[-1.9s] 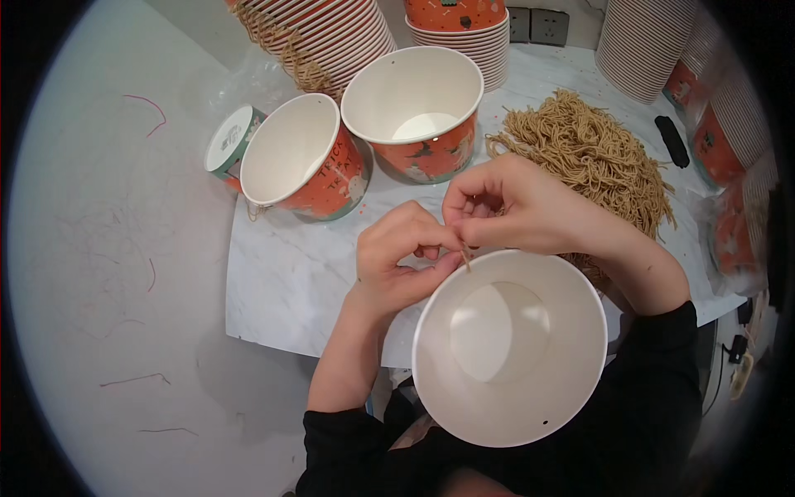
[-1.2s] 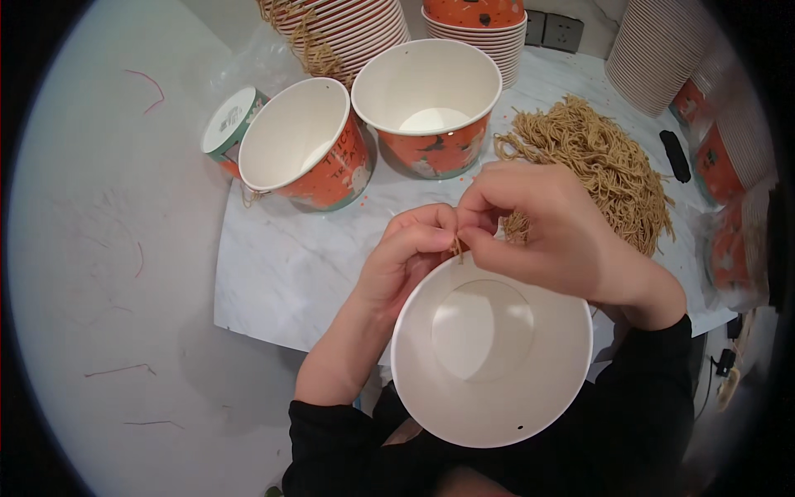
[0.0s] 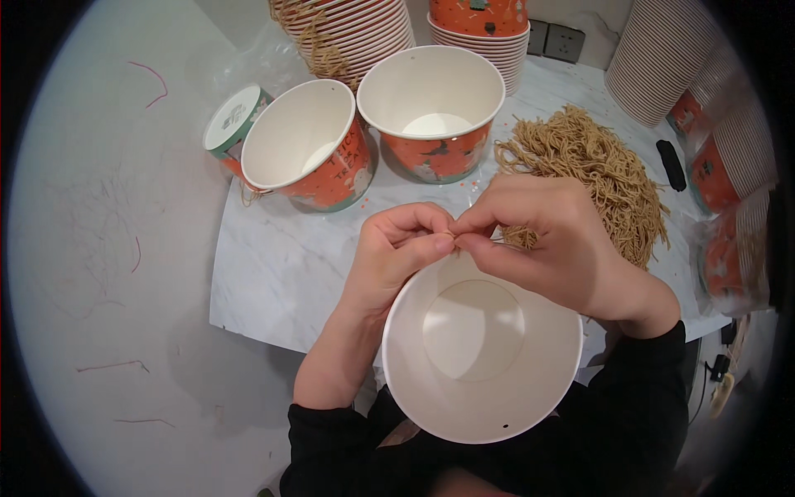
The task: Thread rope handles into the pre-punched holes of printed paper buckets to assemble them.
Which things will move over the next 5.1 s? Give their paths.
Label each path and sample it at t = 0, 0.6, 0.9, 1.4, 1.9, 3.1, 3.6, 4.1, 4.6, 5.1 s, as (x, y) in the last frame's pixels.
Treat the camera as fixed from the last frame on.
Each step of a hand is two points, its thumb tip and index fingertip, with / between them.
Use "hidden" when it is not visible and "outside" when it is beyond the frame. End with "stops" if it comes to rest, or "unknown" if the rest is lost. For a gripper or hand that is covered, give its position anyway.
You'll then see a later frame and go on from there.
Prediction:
left hand: (446, 241)/(447, 236) (434, 219)/(451, 216) (449, 241)/(458, 226) (446, 241)/(452, 225) (435, 214)/(443, 212) (436, 227)/(446, 228) (436, 220)/(445, 222) (426, 205)/(442, 220) (441, 251)/(427, 216) (442, 234)/(426, 217)
right hand: (484, 243)/(471, 232) (476, 243)/(487, 231) (490, 238)/(487, 228) (484, 236)/(480, 227) (476, 241)/(481, 225) (483, 237)/(475, 231) (474, 240)/(476, 228) (472, 241)/(483, 233) (470, 239)/(477, 226) (482, 225)/(475, 218)

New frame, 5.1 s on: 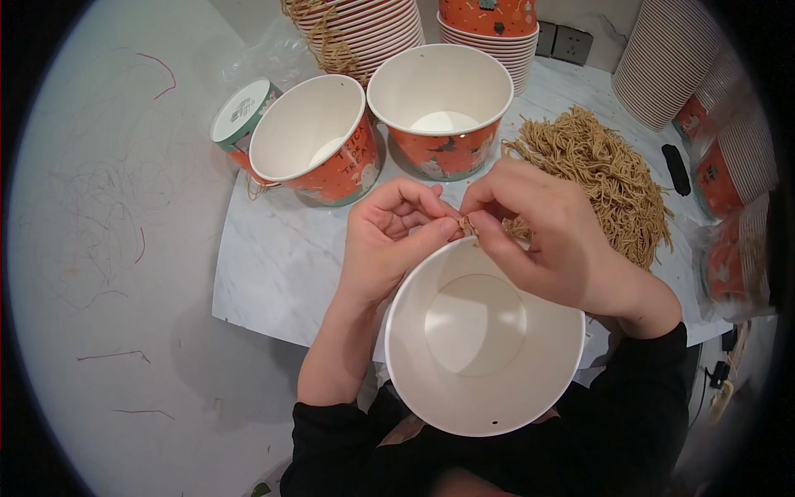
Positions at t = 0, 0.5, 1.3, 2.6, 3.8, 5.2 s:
left hand: (449, 229)/(433, 212) (448, 225)/(445, 212) (444, 227)/(445, 212) (448, 233)/(453, 226) (456, 230)/(468, 216) (455, 213)/(456, 206)
right hand: (489, 222)/(481, 214) (483, 226)/(485, 210) (481, 234)/(484, 220) (480, 240)/(486, 224) (481, 235)/(487, 223) (483, 227)/(493, 216)

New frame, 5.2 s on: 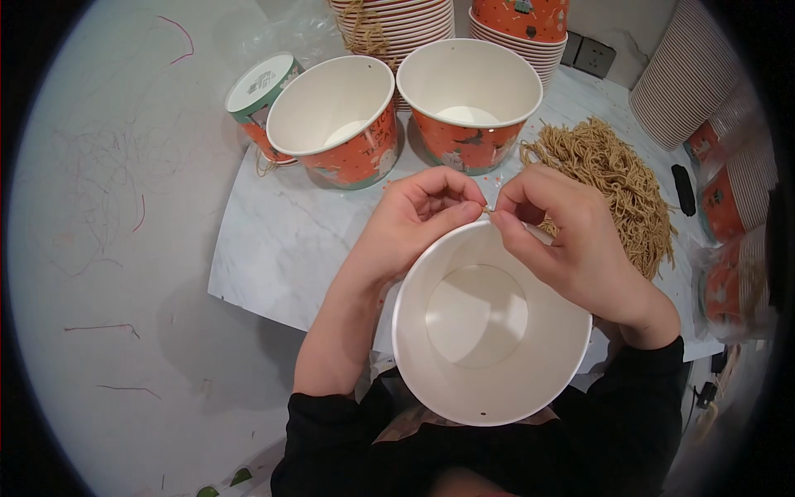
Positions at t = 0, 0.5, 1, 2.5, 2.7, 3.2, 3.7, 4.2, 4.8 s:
orange printed paper bucket: (491, 323) (491, 323) (491, 325) (496, 339) (498, 335) (500, 338) (491, 371) (487, 362) (487, 363)
tan rope handle: (487, 211) (482, 207) (487, 217) (466, 229) (474, 224) (478, 225) (474, 224) (477, 221) (468, 211)
left hand: (476, 206)/(477, 199) (466, 194)/(467, 191) (474, 209)/(481, 211) (452, 189)/(453, 190) (463, 225)/(460, 199) (458, 215)/(457, 209) (457, 211)/(453, 191) (468, 210)/(453, 184) (455, 196)/(442, 188)
right hand: (505, 222)/(515, 213) (504, 223)/(513, 215) (504, 226)/(511, 218) (505, 249)/(502, 235) (511, 238)/(507, 226) (508, 241)/(509, 231) (502, 275)/(505, 265) (480, 223)/(478, 244) (479, 247)/(473, 255)

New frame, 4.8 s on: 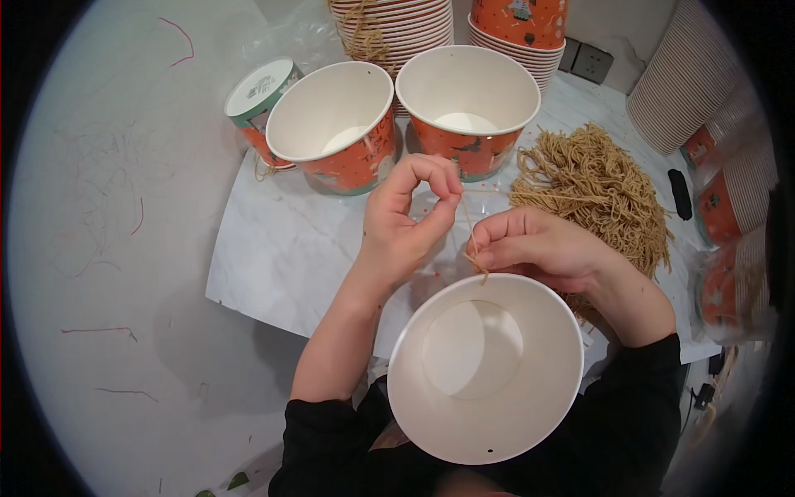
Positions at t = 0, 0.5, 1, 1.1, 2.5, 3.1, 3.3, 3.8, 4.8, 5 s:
orange printed paper bucket: (486, 368) (478, 356) (464, 315) (462, 312) (487, 332) (461, 315) (464, 317) (476, 316) (535, 319) (529, 335)
tan rope handle: (467, 217) (458, 215) (442, 146) (451, 141) (527, 402) (496, 326) (490, 320) (508, 318) (531, 225) (517, 209)
left hand: (454, 202)/(441, 195) (445, 189)/(426, 188) (388, 161)/(370, 167) (386, 157)/(369, 163) (515, 399)/(510, 388) (456, 369)/(445, 322) (467, 372)/(449, 301) (473, 370)/(476, 304) (500, 234)/(503, 224) (501, 211)/(497, 202)
right hand: (478, 253)/(472, 261) (477, 253)/(461, 265) (656, 96)/(642, 91) (695, 97)/(685, 98) (560, 413)/(565, 403) (522, 329)/(521, 328) (514, 326)/(514, 320) (527, 331)/(529, 321) (552, 234)/(541, 227) (542, 231)/(536, 221)

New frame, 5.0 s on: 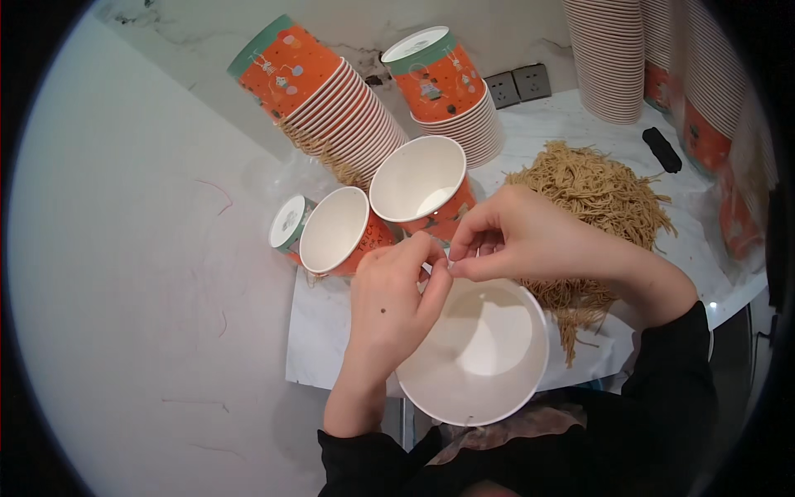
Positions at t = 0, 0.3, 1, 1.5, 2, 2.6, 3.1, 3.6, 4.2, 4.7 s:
orange printed paper bucket: (473, 347) (504, 338) (496, 337) (489, 331) (483, 327) stops
tan rope handle: (447, 261) (452, 264) (425, 284) (420, 272) (407, 307) (410, 303) (414, 304) (418, 313) stops
left hand: (439, 266)/(433, 262) (447, 262)/(445, 264) (429, 272)/(433, 267) (430, 265)/(419, 262) (445, 257)/(436, 251) (452, 254)/(459, 238) (452, 245)/(458, 238) (456, 237)/(456, 237) (454, 234)/(453, 238) (443, 250)/(451, 237)
right hand: (465, 270)/(469, 263) (472, 270)/(470, 260) (460, 272)/(461, 265) (465, 250)/(464, 245) (462, 253)/(462, 246) (465, 244)/(463, 234) (469, 262)/(468, 240) (465, 258)/(478, 241) (474, 242)/(480, 239) (474, 241)/(480, 234)

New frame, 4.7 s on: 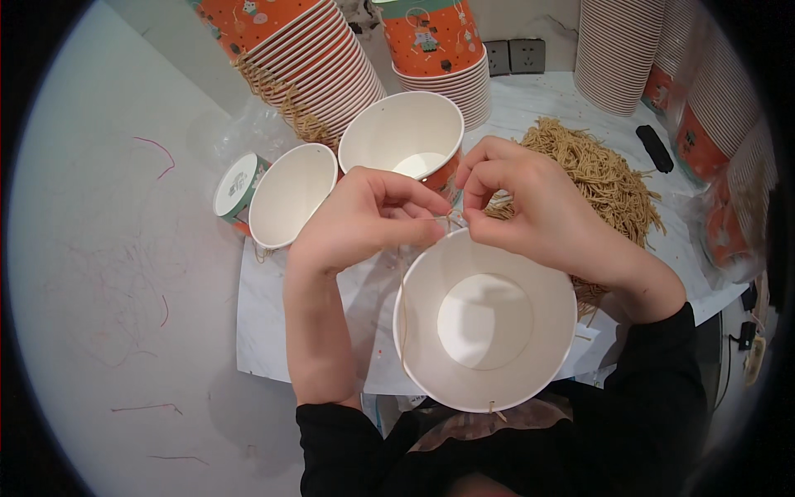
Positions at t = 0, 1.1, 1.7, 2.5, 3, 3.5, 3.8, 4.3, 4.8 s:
orange printed paper bucket: (484, 318) (483, 318) (481, 318) (467, 301) stops
tan rope handle: (404, 298) (407, 295) (423, 299) (407, 285) stops
left hand: (437, 227)/(443, 211) (451, 219)/(447, 204) (457, 206)/(453, 200) (454, 196)/(452, 191) (452, 192)/(451, 188) (450, 189)/(447, 186) (446, 187)/(439, 182) (448, 200)/(445, 199) (436, 198)/(433, 199)
right hand: (476, 219)/(483, 210) (467, 218)/(476, 207) (459, 242)/(467, 214) (474, 189)/(478, 183) (463, 190)/(462, 191) (462, 193)/(467, 192) (461, 193)/(466, 196) (457, 195)/(461, 197) (455, 215)/(460, 203)

